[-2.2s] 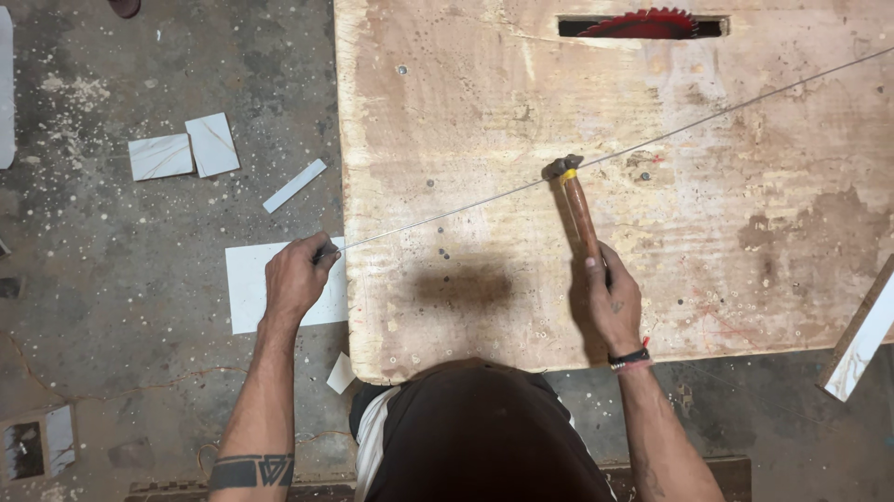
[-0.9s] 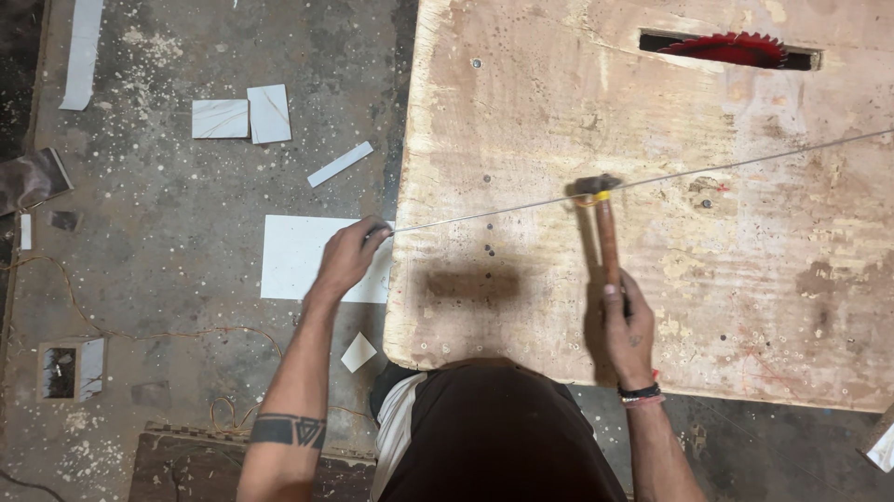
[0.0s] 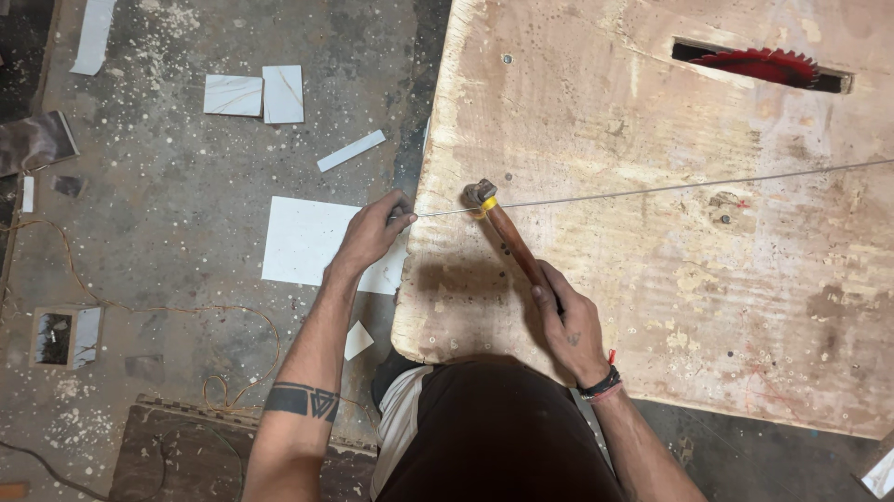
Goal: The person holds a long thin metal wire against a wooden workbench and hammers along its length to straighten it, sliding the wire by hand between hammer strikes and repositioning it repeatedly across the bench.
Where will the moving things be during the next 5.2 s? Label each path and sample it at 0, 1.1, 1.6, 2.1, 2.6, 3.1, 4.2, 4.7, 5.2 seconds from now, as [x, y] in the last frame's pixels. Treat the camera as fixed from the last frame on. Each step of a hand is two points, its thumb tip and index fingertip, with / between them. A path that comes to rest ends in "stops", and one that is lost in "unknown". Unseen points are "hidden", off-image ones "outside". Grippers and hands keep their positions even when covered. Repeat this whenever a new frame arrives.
hammer with wooden handle: [513, 243] [509, 248] [517, 248] [535, 249] [543, 245] [523, 249] [564, 249] [490, 246] [482, 245]
right hand: [536, 287]/[539, 261] [535, 290]/[538, 262] [546, 295]/[549, 272] [556, 289]/[560, 265] [564, 291]/[567, 267] [551, 293]/[552, 270] [578, 292]/[583, 270] [522, 286]/[524, 261] [511, 283]/[511, 255]

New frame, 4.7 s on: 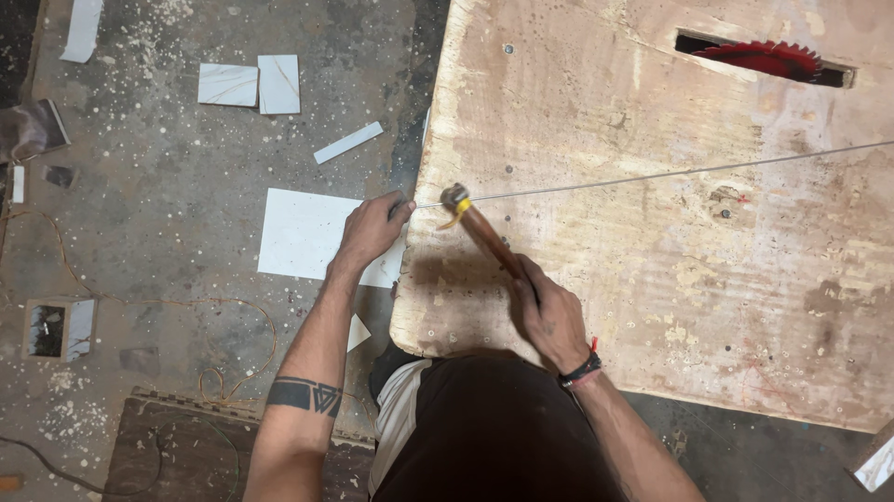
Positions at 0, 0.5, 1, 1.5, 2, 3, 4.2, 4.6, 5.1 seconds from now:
hammer with wooden handle: [489, 240] [481, 238] [486, 240] [514, 244] [558, 239] [596, 240] [590, 235] [594, 240] [604, 240]
long thin metal wire: [654, 176] [650, 178] [655, 179] [659, 178] [667, 179] [676, 178] [670, 177] [674, 178] [677, 173]
right hand: [521, 280]/[523, 255] [510, 277]/[510, 249] [518, 281]/[520, 258] [543, 281]/[546, 259] [574, 281]/[579, 261] [606, 279]/[614, 262] [599, 281]/[604, 259] [607, 286]/[615, 268] [608, 284]/[617, 266]

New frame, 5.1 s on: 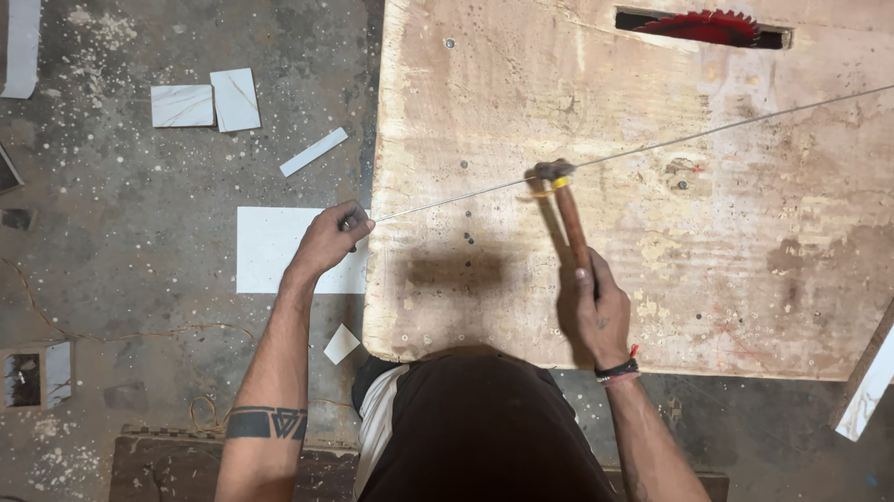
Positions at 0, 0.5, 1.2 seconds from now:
hammer with wooden handle: [573, 224] [548, 233] [498, 233]
long thin metal wire: [634, 151] [611, 154] [591, 158]
left hand: [373, 223]/[365, 230] [384, 218]/[368, 206] [530, 210]/[501, 160]
right hand: [581, 268]/[588, 249] [559, 280]/[563, 262] [522, 273]/[523, 247]

